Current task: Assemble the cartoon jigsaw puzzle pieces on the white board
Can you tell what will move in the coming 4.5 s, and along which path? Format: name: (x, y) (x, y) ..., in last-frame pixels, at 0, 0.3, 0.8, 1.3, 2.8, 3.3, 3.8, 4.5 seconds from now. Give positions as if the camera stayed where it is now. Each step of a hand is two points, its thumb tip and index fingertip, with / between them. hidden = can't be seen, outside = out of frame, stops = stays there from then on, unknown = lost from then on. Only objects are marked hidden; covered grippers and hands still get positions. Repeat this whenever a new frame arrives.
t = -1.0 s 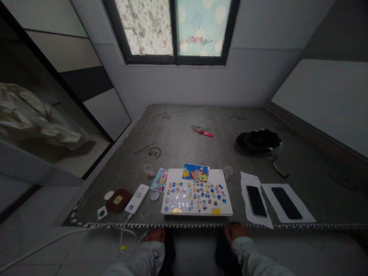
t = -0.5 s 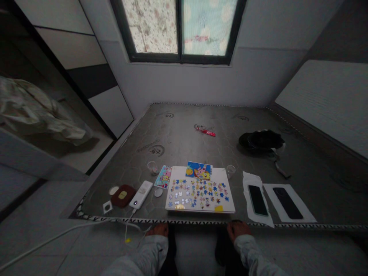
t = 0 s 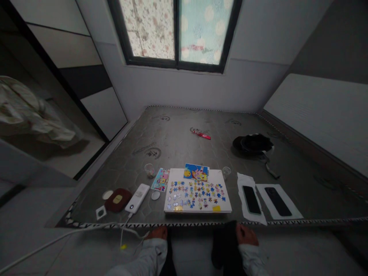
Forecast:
small cartoon jigsaw piece: hidden hidden (192, 184) (191, 184) (191, 184) (190, 184) (190, 185) (211, 196)
right hand: (239, 224)/(236, 225) (216, 194)/(217, 200) (193, 184)/(192, 182) (192, 185)/(191, 182) (192, 186)/(191, 183) (191, 186)/(192, 183) (191, 187)/(192, 185) (212, 194)/(214, 196)

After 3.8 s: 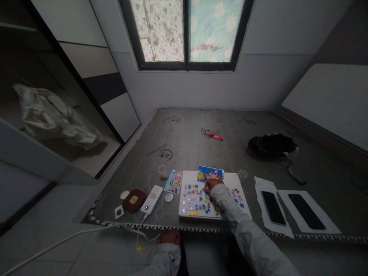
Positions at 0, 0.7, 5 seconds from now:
small cartoon jigsaw piece: (204, 189) (227, 201) (230, 203)
right hand: (205, 191)/(206, 188) (229, 200)/(230, 201) (232, 202)/(233, 202)

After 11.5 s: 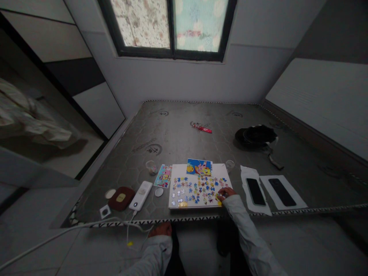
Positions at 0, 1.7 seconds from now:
right hand: (219, 196)/(219, 194) (206, 195)/(203, 192)

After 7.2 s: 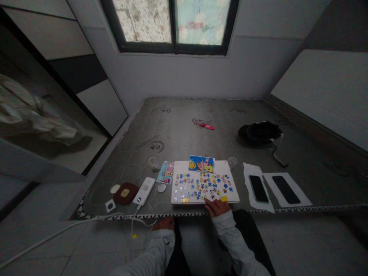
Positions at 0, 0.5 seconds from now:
right hand: (207, 205)/(205, 199) (220, 193)/(222, 190)

